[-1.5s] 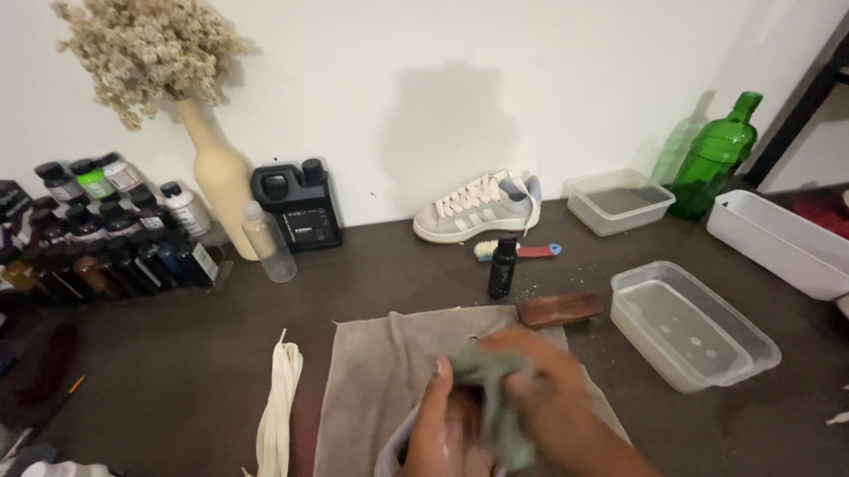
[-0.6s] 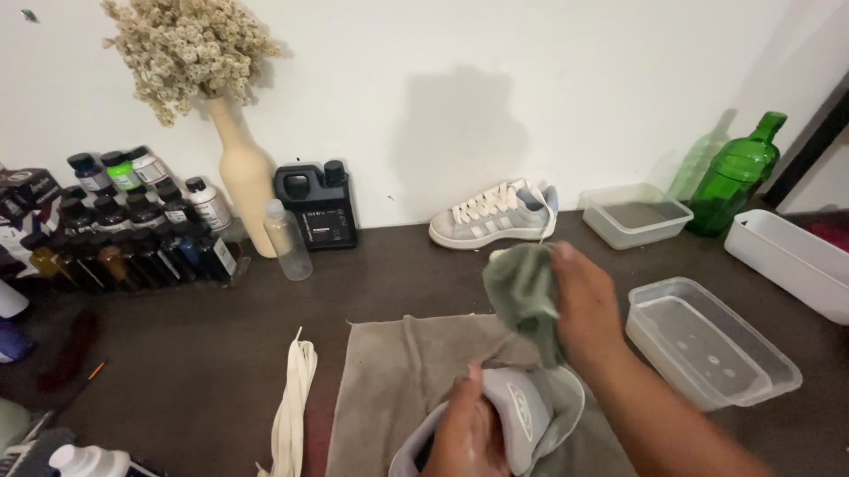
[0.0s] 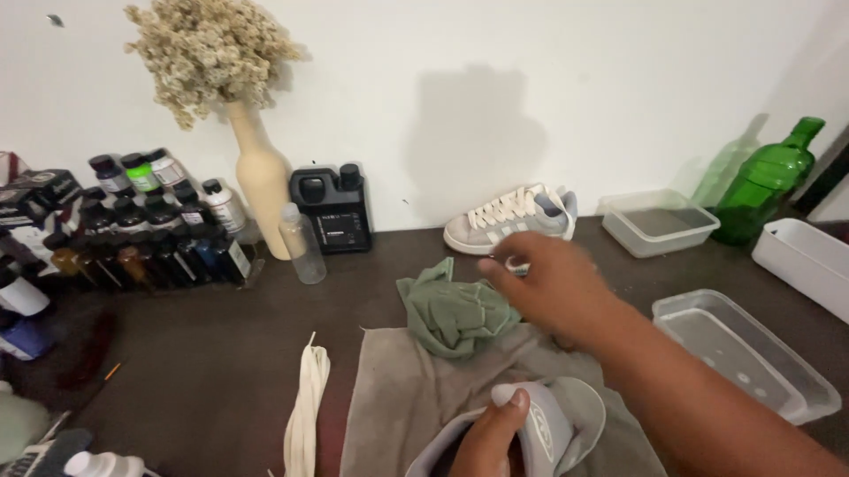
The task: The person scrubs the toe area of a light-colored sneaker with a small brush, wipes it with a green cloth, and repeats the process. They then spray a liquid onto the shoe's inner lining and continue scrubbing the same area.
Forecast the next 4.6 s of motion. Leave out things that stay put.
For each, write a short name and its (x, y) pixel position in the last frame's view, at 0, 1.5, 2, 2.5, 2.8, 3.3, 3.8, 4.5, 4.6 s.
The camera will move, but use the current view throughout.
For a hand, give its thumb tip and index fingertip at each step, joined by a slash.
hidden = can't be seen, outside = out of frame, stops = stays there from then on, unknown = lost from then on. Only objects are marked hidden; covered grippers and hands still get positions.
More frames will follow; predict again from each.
brown wooden shoe brush: hidden (581, 338) (581, 419) (571, 410) (557, 428) (559, 412) (525, 427) (526, 454) (541, 430)
light grey sneaker without laces: (524, 431) (541, 435) (530, 434) (520, 436) (513, 437) (516, 438) (510, 428) (519, 431) (503, 439)
left hand: (533, 418)/(532, 394) (518, 397)/(530, 377) (547, 389)/(543, 355) (513, 395)/(535, 372) (508, 399)/(524, 375) (510, 396)/(526, 370) (479, 394)/(506, 389) (484, 403)/(486, 394) (500, 426)/(479, 383)
right hand: (485, 265)/(499, 259) (558, 355)/(576, 320) outside/(557, 386) (591, 457)/(560, 386) (546, 448)/(543, 385) (576, 416)/(571, 359) (530, 426)/(510, 392) (519, 423)/(516, 402) (558, 405)/(549, 396)

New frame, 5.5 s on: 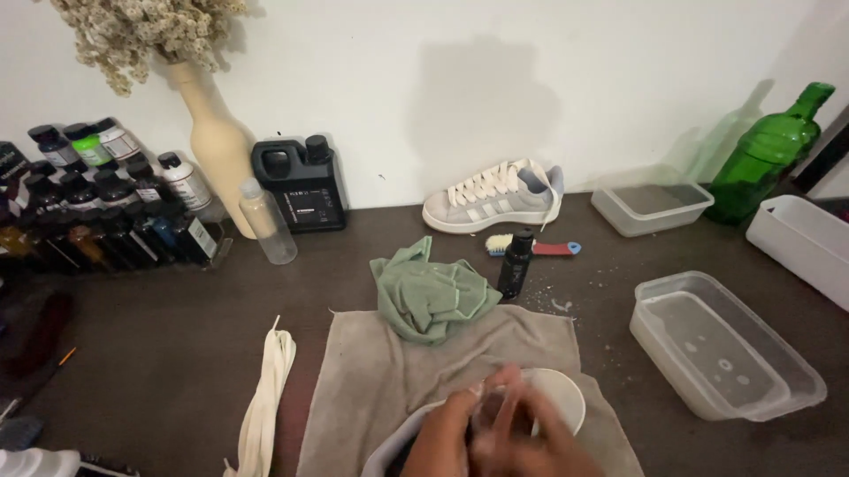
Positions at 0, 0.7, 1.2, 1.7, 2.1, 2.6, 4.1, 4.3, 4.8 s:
brown wooden shoe brush: (499, 424) (494, 436) (525, 412) (514, 421) (501, 430) (532, 394) (506, 426) (538, 393) (528, 408)
left hand: (483, 424)/(489, 387) (481, 421)/(488, 389) (479, 387)/(509, 363) (484, 408)/(502, 394) (477, 412)/(493, 378) (468, 394)/(493, 379) (451, 377)/(501, 364) (461, 375)/(510, 363) (481, 397)/(512, 372)
right hand: (523, 399)/(522, 392) (505, 419)/(509, 394) (531, 415)/(529, 364) (542, 382)/(519, 385) (503, 414)/(512, 378) (521, 395)/(523, 361) (528, 399)/(522, 376) (524, 406)/(519, 376) outside/(524, 374)

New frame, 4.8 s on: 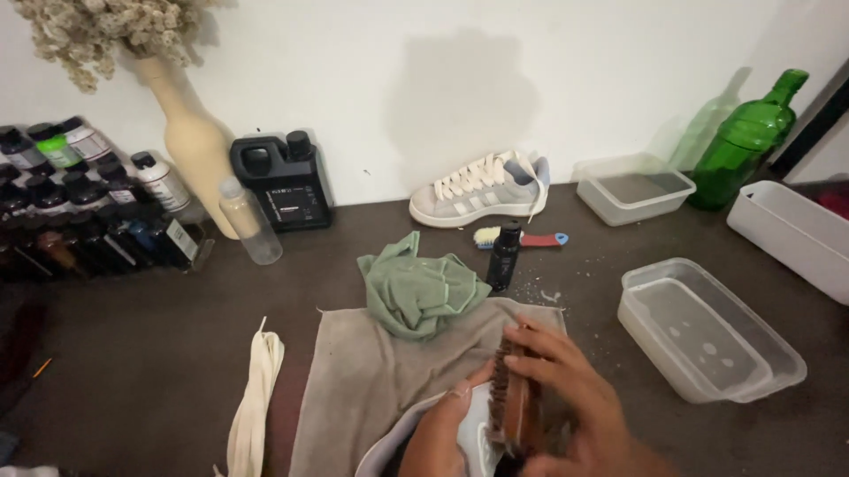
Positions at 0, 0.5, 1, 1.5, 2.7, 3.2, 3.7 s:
brown wooden shoe brush: (517, 395) (533, 361) (483, 419) (526, 384) (502, 408) (512, 398) (522, 386)
light grey sneaker without laces: (471, 427) (475, 421) (463, 411) (470, 421) (461, 412) stops
left hand: (471, 386)/(501, 360) (453, 380)/(484, 354) (450, 374)/(476, 358) (447, 373)/(483, 347) (442, 375)/(481, 344) (443, 373)/(480, 341) (434, 363)/(481, 340)
right hand: (538, 469)/(512, 361) (505, 419)/(524, 338) (517, 401)/(500, 383) (504, 439)/(519, 364) (516, 450)/(513, 370) (541, 444)/(512, 379) (508, 402)/(518, 349)

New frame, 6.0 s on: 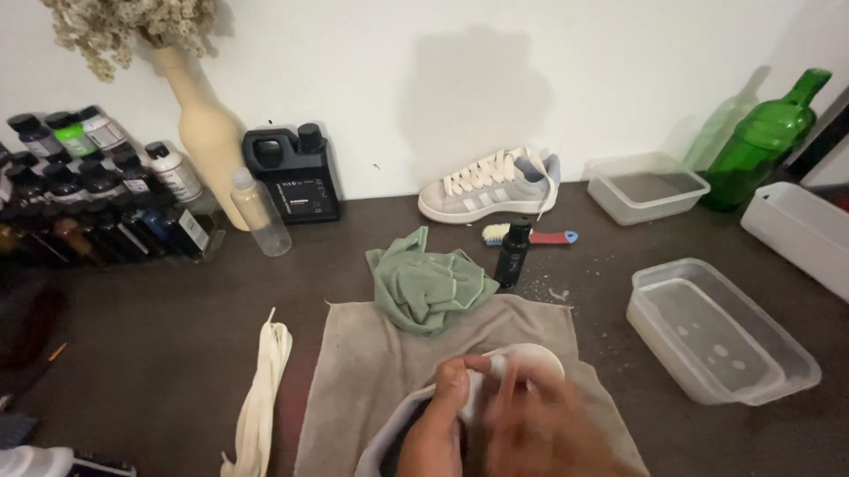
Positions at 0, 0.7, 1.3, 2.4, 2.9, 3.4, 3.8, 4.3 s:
brown wooden shoe brush: (499, 417) (503, 415) (489, 410) (508, 416) (541, 353) (487, 408) (488, 407) (537, 341)
light grey sneaker without laces: (470, 411) (468, 411) (465, 395) (465, 394) (469, 394) (457, 395) (455, 397) (472, 401)
left hand: (462, 375)/(483, 366) (458, 369)/(478, 354) (439, 358)/(468, 352) (417, 357)/(454, 344) (415, 356)/(449, 343) (417, 356)/(452, 340) (422, 359)/(453, 343) (436, 361)/(465, 347)
right hand: (481, 460)/(499, 440) (484, 431)/(494, 397) (498, 434)/(489, 388) (529, 444)/(498, 391) (516, 392)/(534, 336) outside/(485, 411) (504, 454)/(478, 420) (502, 386)/(519, 365)

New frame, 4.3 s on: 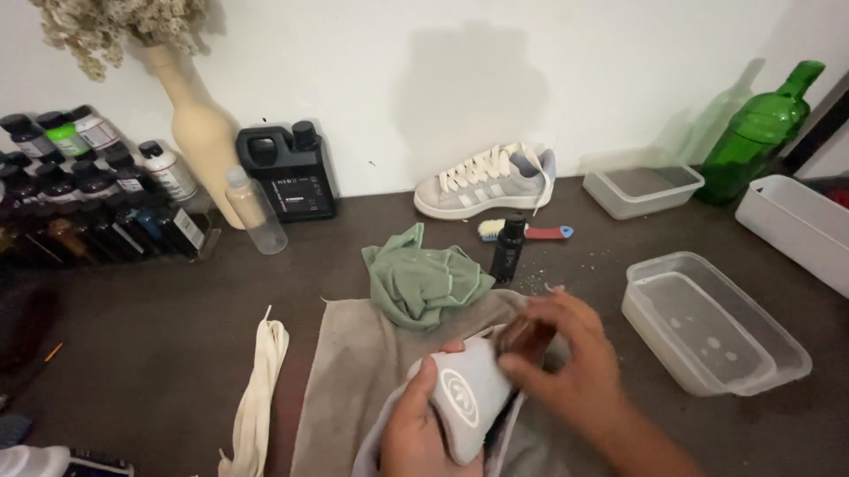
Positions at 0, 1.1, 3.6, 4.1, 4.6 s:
brown wooden shoe brush: (525, 339) (530, 348) (513, 385) (489, 396) (471, 384)
left hand: (428, 361)/(457, 347) (428, 360)/(457, 345) (446, 377)/(470, 335) (437, 379)/(469, 339) (444, 363)/(478, 331)
right hand: (491, 385)/(509, 364) (492, 390)/(509, 377) (494, 418)/(504, 393) (496, 390)/(489, 378) (495, 401)/(485, 377)

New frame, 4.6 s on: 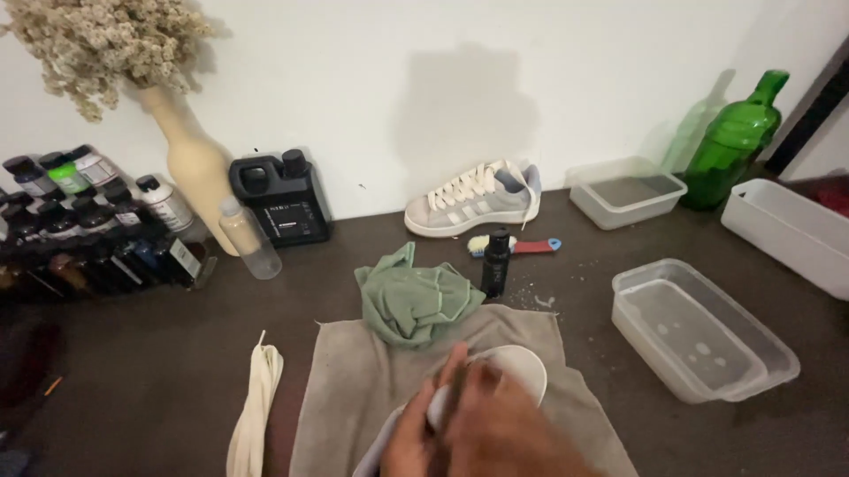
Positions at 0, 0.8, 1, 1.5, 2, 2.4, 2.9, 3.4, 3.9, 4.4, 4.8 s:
green cloth: (415, 299) (415, 299) (415, 299) (385, 305) (452, 261) (537, 365) (467, 422) (494, 444) (477, 386) (486, 383) (490, 414)
brown wooden shoe brush: (459, 404) (540, 326) (529, 326) (534, 326) stops
light grey sneaker without laces: (458, 413) (475, 418) (472, 419) (463, 418) (459, 421) (459, 423) (447, 430) (462, 419) (452, 436) (453, 428) (457, 415)
left hand: (432, 384)/(465, 351) (446, 384)/(459, 352) (460, 381)/(463, 350) (448, 380)/(455, 355) (433, 374)/(452, 347) (427, 374)/(453, 347) (425, 376)/(449, 346) (415, 371)/(460, 343) (423, 377)/(472, 347) (403, 373)/(439, 343) (412, 376)/(450, 344)
right hand: (484, 420)/(475, 396) (511, 334)/(528, 319) (499, 328)/(514, 310) (411, 324)/(398, 270) (486, 275)/(463, 231) (564, 359)/(536, 333) (464, 451)/(469, 421) (351, 462)/(366, 441) (500, 404)/(460, 356) (435, 470)/(414, 440) outside/(444, 451)

